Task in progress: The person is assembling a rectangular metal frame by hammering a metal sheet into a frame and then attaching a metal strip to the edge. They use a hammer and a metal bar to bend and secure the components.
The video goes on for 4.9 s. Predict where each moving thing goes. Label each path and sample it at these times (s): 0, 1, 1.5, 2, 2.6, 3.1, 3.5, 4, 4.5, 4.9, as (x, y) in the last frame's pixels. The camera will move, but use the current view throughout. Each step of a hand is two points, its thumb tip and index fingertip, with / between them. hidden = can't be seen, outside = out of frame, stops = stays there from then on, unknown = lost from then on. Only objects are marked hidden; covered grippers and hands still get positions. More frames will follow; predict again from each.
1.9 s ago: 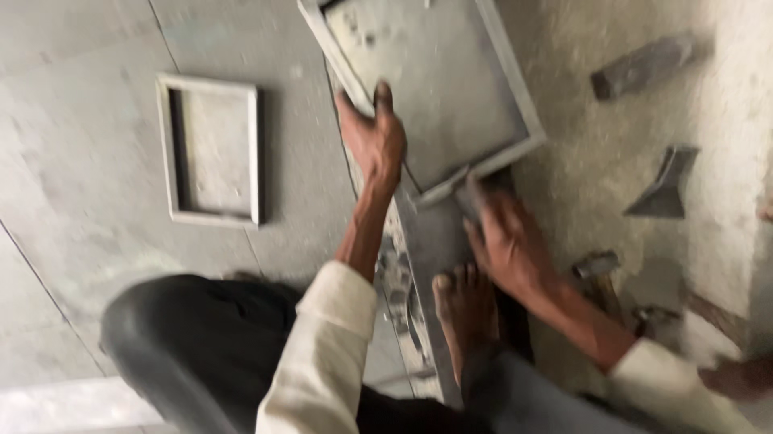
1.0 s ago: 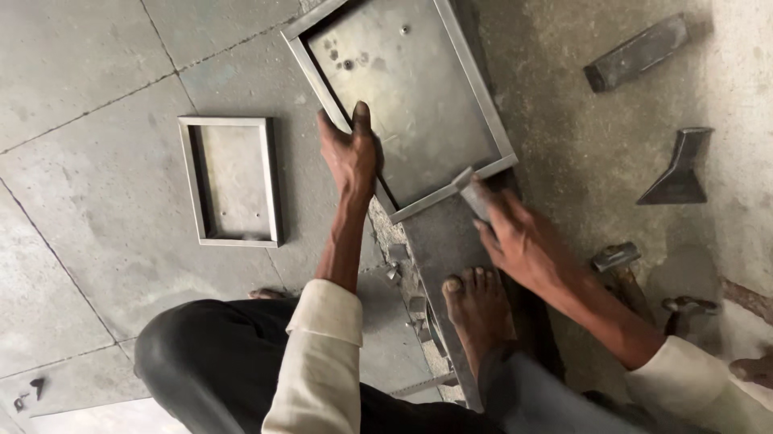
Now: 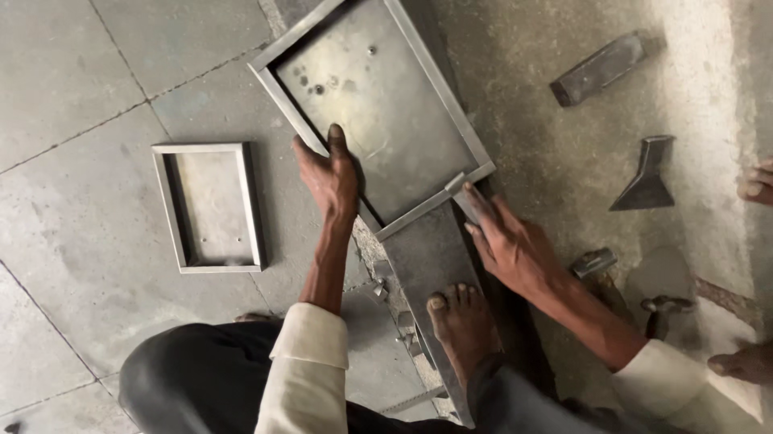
large steel tray panel with two dimples: (372, 111) (402, 103) (374, 113) (402, 148) (411, 134) (399, 131) (395, 100) (373, 118) (362, 143) (380, 137)
flat metal bar with bent tip: (476, 213) (465, 214) (587, 141) stops
steel-headed hammer with wooden handle: (606, 292) (606, 292) (618, 299) (613, 249) (552, 239) (524, 242) (489, 228) (535, 175) (529, 213) (487, 211)
left hand: (335, 120)/(302, 126) (362, 114)/(338, 113) (328, 99)/(297, 92) (391, 52)/(381, 36) (403, 40)/(402, 50) (385, 58)/(348, 19) (346, 111)/(299, 101) (323, 116)/(288, 103) (312, 144)/(280, 128) (333, 83)/(304, 65)
right hand: (474, 217)/(473, 176) (459, 227)/(457, 179) (604, 252)/(632, 227) (608, 266)/(629, 236) (518, 232)/(521, 188) (518, 229)/(527, 193) (521, 242)/(497, 209) (544, 174)/(541, 145) (533, 216)/(532, 182) (506, 223)/(477, 196)

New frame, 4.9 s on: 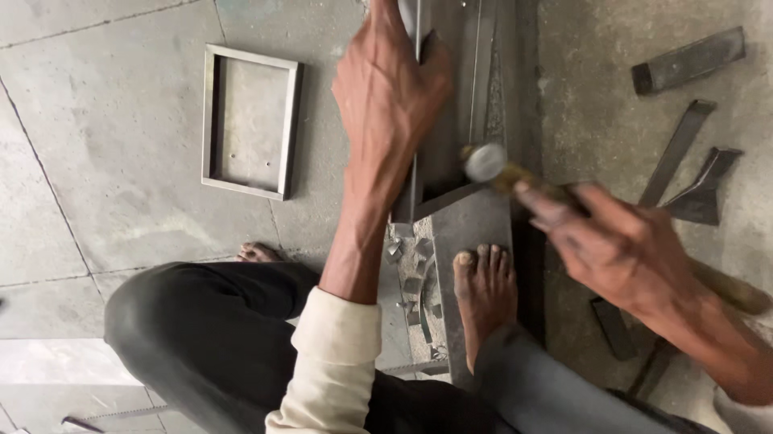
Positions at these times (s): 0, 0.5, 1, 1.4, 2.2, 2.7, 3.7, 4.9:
large steel tray panel with two dimples: (449, 102) (400, 99) (431, 126) (396, 180) (401, 176) (433, 50) (473, 150) (454, 134)
steel-headed hammer with wooden handle: (556, 205) (597, 182) (590, 262) (595, 272) stops
left hand: (416, 30)/(389, 1) (367, 89)/(320, 81) (391, 85)/(359, 74) (456, 140)/(457, 109) (296, 93)/(292, 109) (305, 122)/(254, 61) (327, 35)/(350, 60) (407, 74)/(387, 86)
right hand: (556, 222)/(534, 189) (595, 190)/(597, 150) (584, 247)/(586, 240) (645, 194)/(669, 181) (612, 164)/(636, 152) (628, 70)/(611, 30) outside/(517, 5) (594, 293)/(620, 274)

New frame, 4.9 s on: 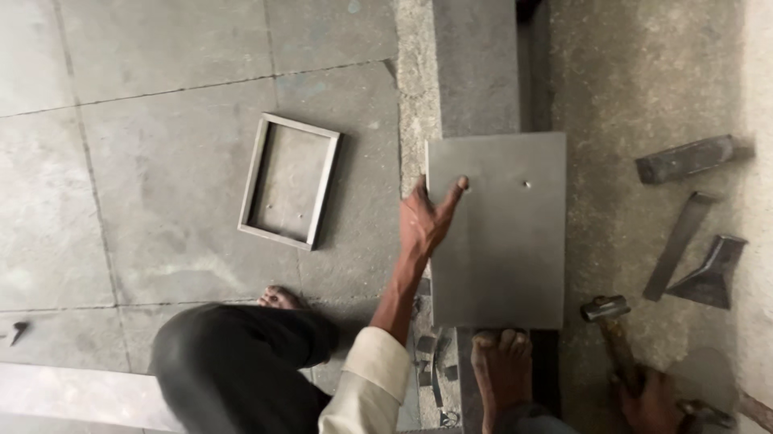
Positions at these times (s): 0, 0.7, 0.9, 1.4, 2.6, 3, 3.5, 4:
large steel tray panel with two dimples: (498, 231) (499, 247) (494, 251) (493, 240) (505, 158) (494, 126) (511, 140) (493, 209)
steel-headed hammer with wooden handle: (622, 356) (502, 188) (496, 155) (643, 170) (663, 270) (648, 269) (621, 275) (626, 324)
left hand: (463, 183)/(440, 185) (470, 201)/(451, 207) (471, 199)/(447, 206) (461, 194)/(450, 197) (441, 124)/(408, 144) (441, 117)/(380, 120) (455, 113)/(419, 110) (410, 129)/(419, 136)
right hand: (619, 381)/(644, 363) (531, 204)/(497, 172) (519, 184)/(495, 151) (644, 202)/(658, 161) (639, 276)/(650, 256) (631, 273)/(638, 241) (616, 264)/(614, 236) (617, 307)/(617, 308)

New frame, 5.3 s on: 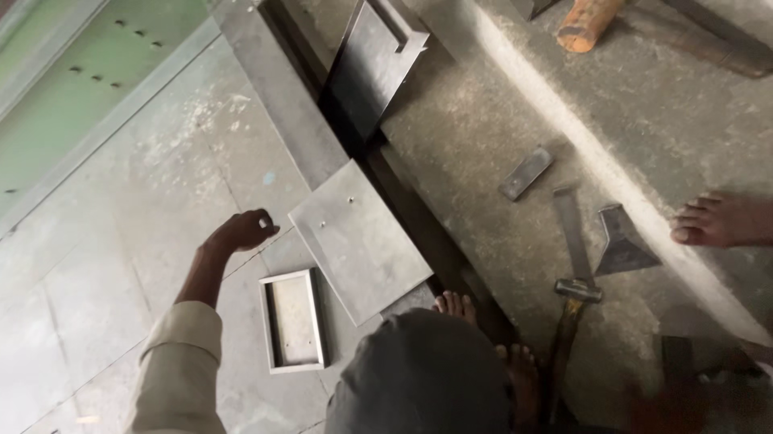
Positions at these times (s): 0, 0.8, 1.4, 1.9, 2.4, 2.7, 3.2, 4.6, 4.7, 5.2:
large steel tray panel with two dimples: (360, 241) (360, 241) (377, 235) (281, 276) (263, 247) (265, 268) (269, 247) (265, 241) (265, 239) (269, 244)
folded sheet-metal piece with channel edge: (372, 70) (393, 64) (403, 15) (403, 122) (413, 132) (397, 174) (385, 170) (382, 176) (384, 175) (377, 177)
left hand: (279, 221)/(269, 217) (365, 141)/(357, 125) (384, 295)/(392, 300) (267, 328)/(284, 313) (218, 296)/(252, 292) (212, 295)/(253, 292) (213, 283)/(263, 273) (209, 277)/(248, 271) (208, 277)/(248, 273) (212, 280)/(256, 274)
right hand: (680, 240)/(657, 232) (464, 340)/(469, 328) (423, 46)/(434, 48) (429, 172)/(430, 122) (436, 206)/(422, 143) (422, 249)/(398, 168) (405, 246)/(385, 199) (410, 256)/(387, 209) stops

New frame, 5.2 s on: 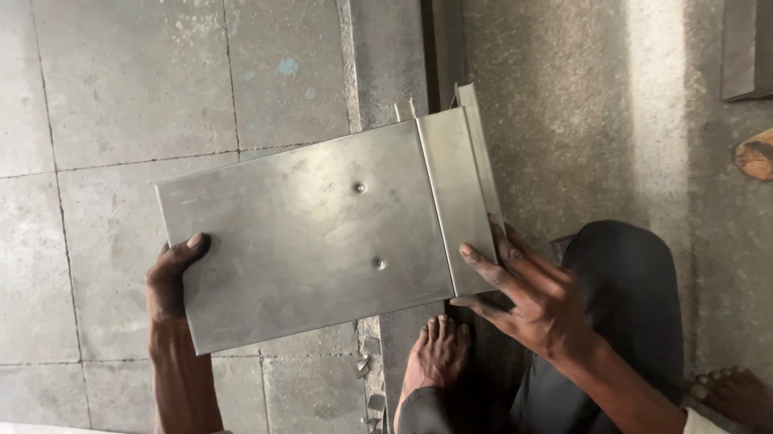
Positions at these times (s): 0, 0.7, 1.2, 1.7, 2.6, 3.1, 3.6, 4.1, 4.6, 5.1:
large steel tray panel with two dimples: (308, 235) (312, 240) (307, 242) (309, 241) (316, 241) (199, 278) outside (61, 317) (201, 212) (326, 169)
folded sheet-metal piece with channel edge: (459, 199) (460, 199) (459, 201) (458, 201) (461, 203) (422, 203) (399, 195) (399, 195) (394, 141) (472, 145)
left hand: (199, 240)/(247, 238) (197, 244)/(241, 241) (194, 245)/(230, 244) (192, 249)/(213, 238) (199, 251)/(210, 255) (88, 302)/(79, 244) (195, 373)/(195, 290) (263, 300)/(278, 263) (209, 284)/(225, 275) (327, 232)/(327, 219)
right hand: (461, 304)/(465, 247) (460, 302)/(466, 244) (457, 303)/(465, 246) (456, 303)/(464, 246) (461, 302)/(469, 247) (453, 290)/(455, 237) outside/(154, 381) (207, 378)/(242, 298) (429, 256)/(425, 193) (466, 248)/(491, 187)

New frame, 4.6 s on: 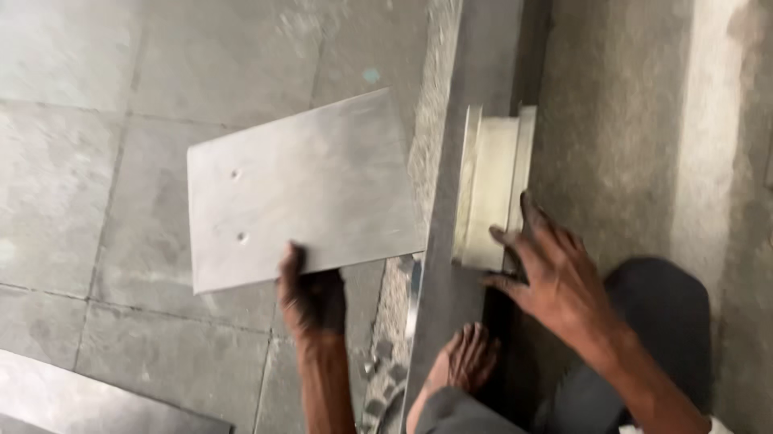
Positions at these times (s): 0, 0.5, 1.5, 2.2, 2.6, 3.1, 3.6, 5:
large steel tray panel with two dimples: (302, 193) (407, 194) (413, 199) (417, 200) (418, 199) (417, 202) (423, 201) (430, 244)
folded sheet-metal piece with channel edge: (495, 187) (553, 209) (562, 209) (561, 212) (561, 213) (559, 216) (562, 213) (595, 192)
left hand: (288, 253)/(296, 251) (393, 245)/(390, 235) (396, 250)/(395, 255) (398, 250)/(399, 255) (401, 250)/(402, 253) (401, 251)/(400, 248) (407, 248)/(389, 239) (508, 157)/(467, 177)
right hand: (481, 291)/(494, 237) (513, 295)/(550, 250) (514, 303)/(543, 247) (515, 306)/(542, 252) (516, 308)/(545, 253) (519, 310)/(545, 253) (522, 303)/(551, 249) (544, 211)/(589, 166)

